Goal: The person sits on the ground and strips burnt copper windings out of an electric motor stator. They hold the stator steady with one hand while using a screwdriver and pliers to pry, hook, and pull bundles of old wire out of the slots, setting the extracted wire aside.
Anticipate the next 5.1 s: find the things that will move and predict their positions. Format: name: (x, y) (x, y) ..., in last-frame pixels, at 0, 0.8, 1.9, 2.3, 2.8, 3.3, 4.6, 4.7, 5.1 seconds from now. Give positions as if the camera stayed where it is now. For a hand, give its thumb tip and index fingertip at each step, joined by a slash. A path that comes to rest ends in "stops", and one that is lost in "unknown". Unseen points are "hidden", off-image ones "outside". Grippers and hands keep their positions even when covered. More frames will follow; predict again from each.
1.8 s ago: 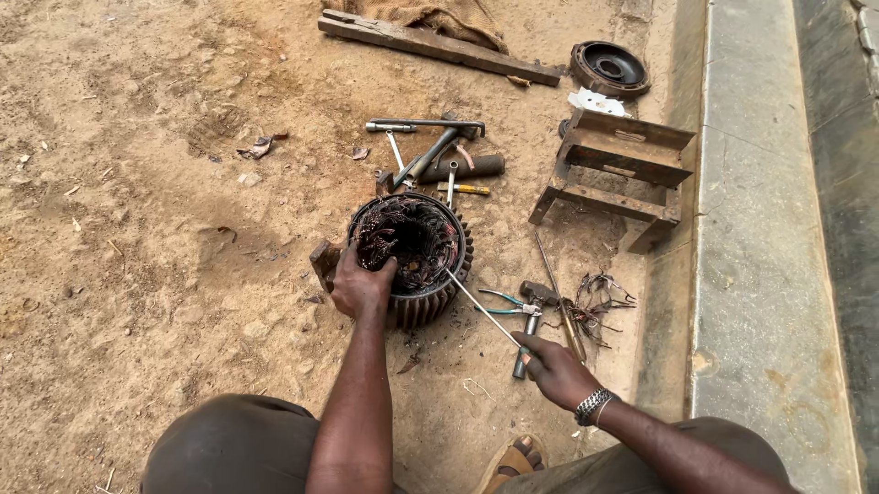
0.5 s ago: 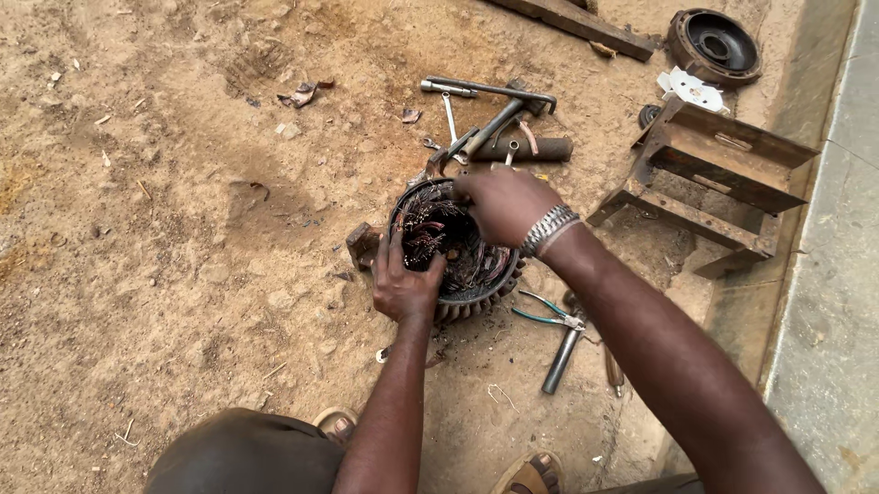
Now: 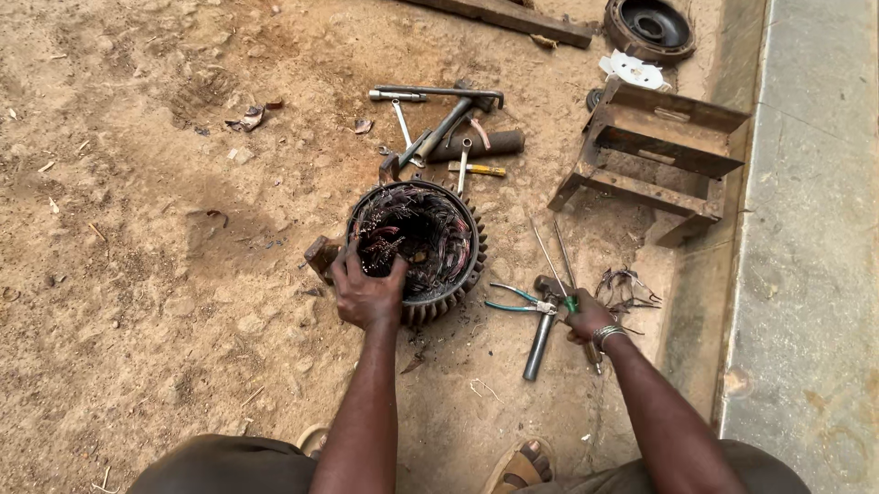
teal-handled pliers: (526, 302) (540, 239) (481, 224) (464, 228) (463, 227) (467, 227) (474, 212) (467, 207) hidden
left hand: (397, 264)/(354, 248) (410, 246)/(327, 237) (441, 164)/(441, 166) (431, 169)/(430, 167) (432, 170)/(435, 168) (443, 172)/(443, 177) (475, 227)/(439, 175) (466, 222)/(440, 182) (482, 237)/(446, 181)
right hand: (565, 316)/(568, 290) (526, 247)/(528, 234) (481, 237)/(490, 233) (473, 246)/(483, 242) (483, 241)/(489, 240) (479, 240)/(487, 240) (419, 220)/(421, 186) (415, 222)/(418, 189) (431, 217)/(434, 189)

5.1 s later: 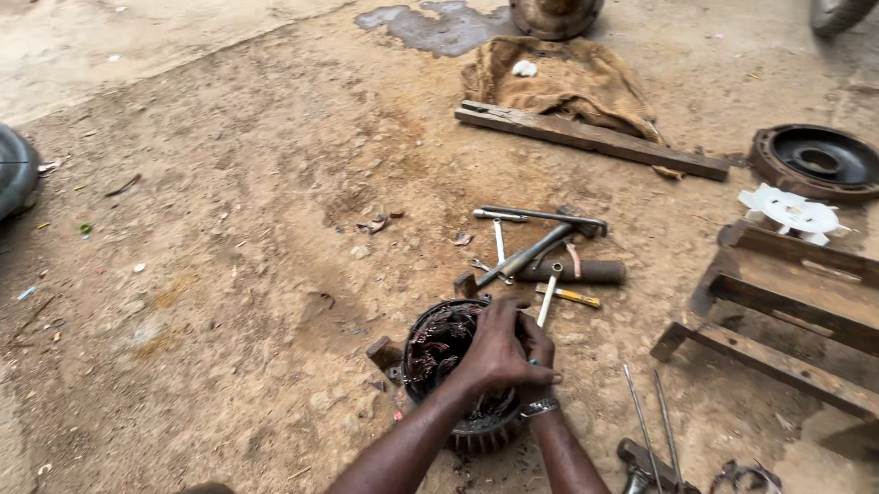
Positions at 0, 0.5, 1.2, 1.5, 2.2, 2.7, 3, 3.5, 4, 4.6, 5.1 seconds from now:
finned motor stator with burnt windings: (464, 370) (464, 370) (466, 362) (466, 366) (479, 364) stops
long green-handled screwdriver: (647, 446) (647, 446) (647, 446) (647, 446) (663, 463) (619, 465) (596, 436) (584, 479) (565, 439) (561, 488) (544, 477)
teal-handled pliers: hidden hidden (588, 415) (593, 450) (617, 468) stops
left hand: (548, 373)/(521, 305) (542, 335)/(525, 310) (497, 350)/(492, 354) (442, 378)/(459, 330) (460, 387)/(402, 360) (484, 380)/(414, 358) stops
right hand: (503, 338)/(513, 309) (522, 319)/(508, 310) (574, 394)/(589, 390) (575, 417)/(607, 388) (668, 446)/(684, 437) (646, 450)/(613, 431) (627, 420)/(596, 412) (591, 479)/(586, 447) (586, 449)/(602, 451) outside/(570, 451) (560, 469)/(559, 409)

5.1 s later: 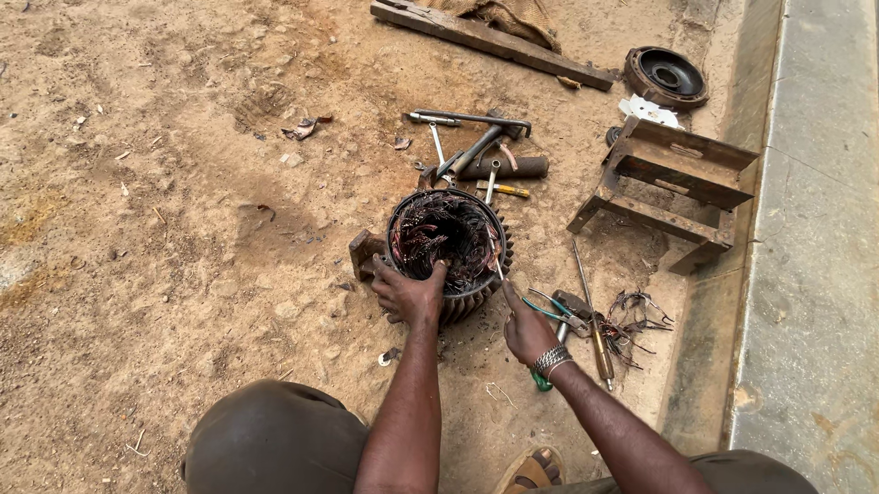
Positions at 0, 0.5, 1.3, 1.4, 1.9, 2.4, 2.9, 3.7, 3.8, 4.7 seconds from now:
long green-handled screwdriver: (519, 320) (549, 330) (546, 325) (535, 318) (547, 263) (546, 251) (517, 265) (524, 254) (512, 242) (415, 261)
left hand: (442, 267)/(371, 261) (443, 268)/(369, 263) (439, 266)/(363, 261) (438, 267)/(361, 260) (444, 266)/(361, 259) (447, 266)/(366, 259) (449, 266)/(367, 260) (447, 269)/(370, 261) (449, 269)/(369, 261) (356, 293)/(379, 262)
right hand: (513, 324)/(507, 280) (550, 342)/(533, 306) (547, 333)/(530, 304) (536, 325)/(519, 298) (535, 276)/(505, 259) (546, 267)/(524, 249) (534, 289)/(520, 269) (555, 255)/(558, 249) (551, 218)/(550, 214) (373, 261)/(386, 273)

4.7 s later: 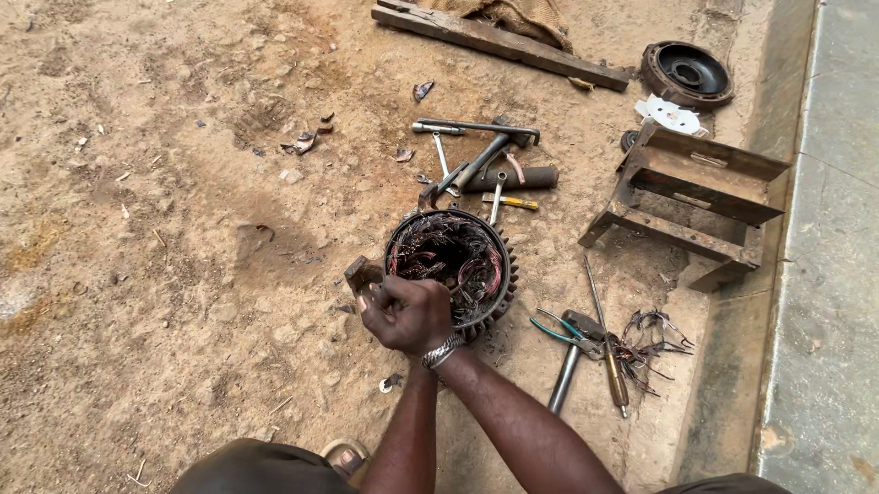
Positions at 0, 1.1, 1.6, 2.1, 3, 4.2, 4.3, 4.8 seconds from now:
long green-handled screwdriver: (411, 295) (567, 266) (566, 267) (497, 297) (530, 272) (663, 281) (673, 298) (549, 259)
left hand: (354, 321)/(375, 291) (442, 284)/(357, 277) (443, 285)/(359, 277) (446, 286)/(362, 282) (445, 290)/(361, 281) (413, 271)/(361, 272) (405, 278)/(373, 275) (395, 282)/(382, 281)
right hand: (368, 293)/(383, 303) (678, 205)/(648, 228) (686, 213)/(657, 235) (538, 293)/(534, 313) (582, 235)/(582, 259) (682, 188)/(682, 201) (653, 201)/(655, 216) (484, 225)/(473, 214)

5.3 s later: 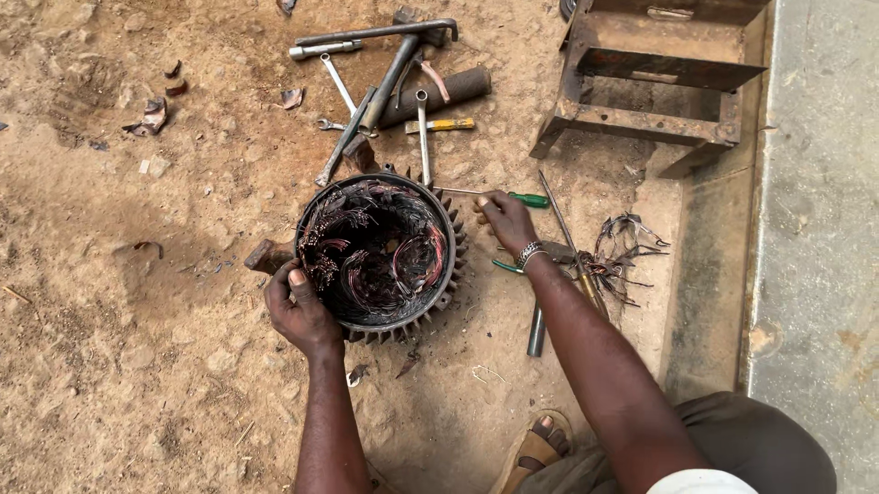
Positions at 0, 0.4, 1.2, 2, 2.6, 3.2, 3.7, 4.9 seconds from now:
teal-handled pliers: (518, 265) (514, 269) (482, 249) (453, 242) (435, 234) (439, 236) stops
left hand: (295, 272)/(297, 264) (314, 241)/(297, 245) (428, 150)/(434, 160) (454, 170)/(432, 156) (399, 162)/(406, 141) (402, 154)/(408, 143) (423, 163)/(434, 150) (420, 159)/(425, 153)
right hand: (478, 199)/(475, 199) (521, 253)/(520, 240) (516, 208)/(524, 201) (463, 230)/(465, 227) (463, 227)/(466, 226) (458, 224)/(462, 223) (454, 233)/(456, 234) (452, 238)/(458, 239)

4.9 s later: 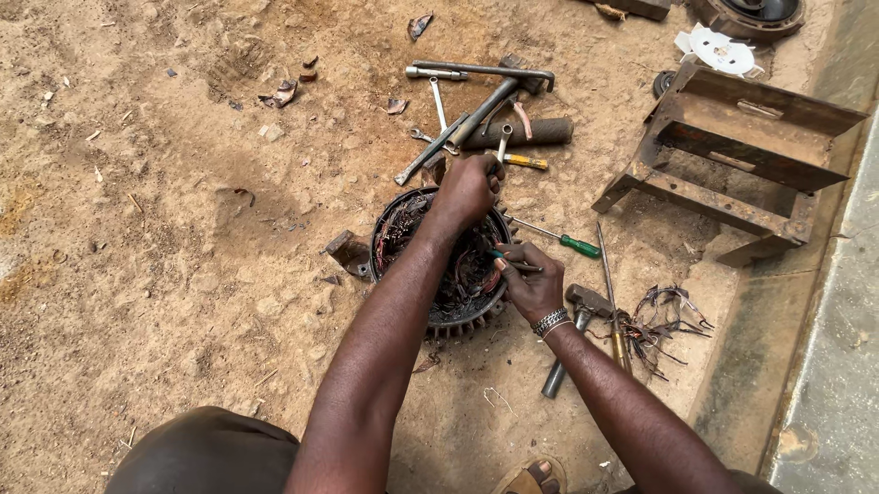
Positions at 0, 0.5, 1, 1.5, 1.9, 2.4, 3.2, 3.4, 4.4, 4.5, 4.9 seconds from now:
long green-handled screwdriver: (554, 236) (554, 236) (554, 236) (554, 236) (554, 236) (554, 236) (554, 236) (554, 236) (545, 238) (553, 242) (605, 235)
teal-handled pliers: (499, 247) (507, 257) (500, 241) (493, 224) (487, 210) (492, 207) (517, 231) (589, 207) (541, 293) stops
left hand: (492, 183)/(497, 179) (508, 204)/(518, 195) (537, 277)/(495, 171) (520, 245)/(473, 167) (520, 250)/(472, 183) (519, 252)/(478, 171) (483, 230)/(465, 193) (452, 257)/(447, 243) (422, 292)/(336, 272) (425, 294)/(339, 273) (452, 278)/(358, 261)
right hand: (500, 259)/(505, 261) (501, 261)/(503, 256) (526, 191)/(502, 164) (478, 174)/(455, 167) (485, 220)/(480, 188) (482, 210)/(474, 187) (528, 196)/(525, 208) (555, 193)/(564, 200) (567, 257)/(566, 242) (567, 259)/(572, 241) (636, 266)/(617, 236)

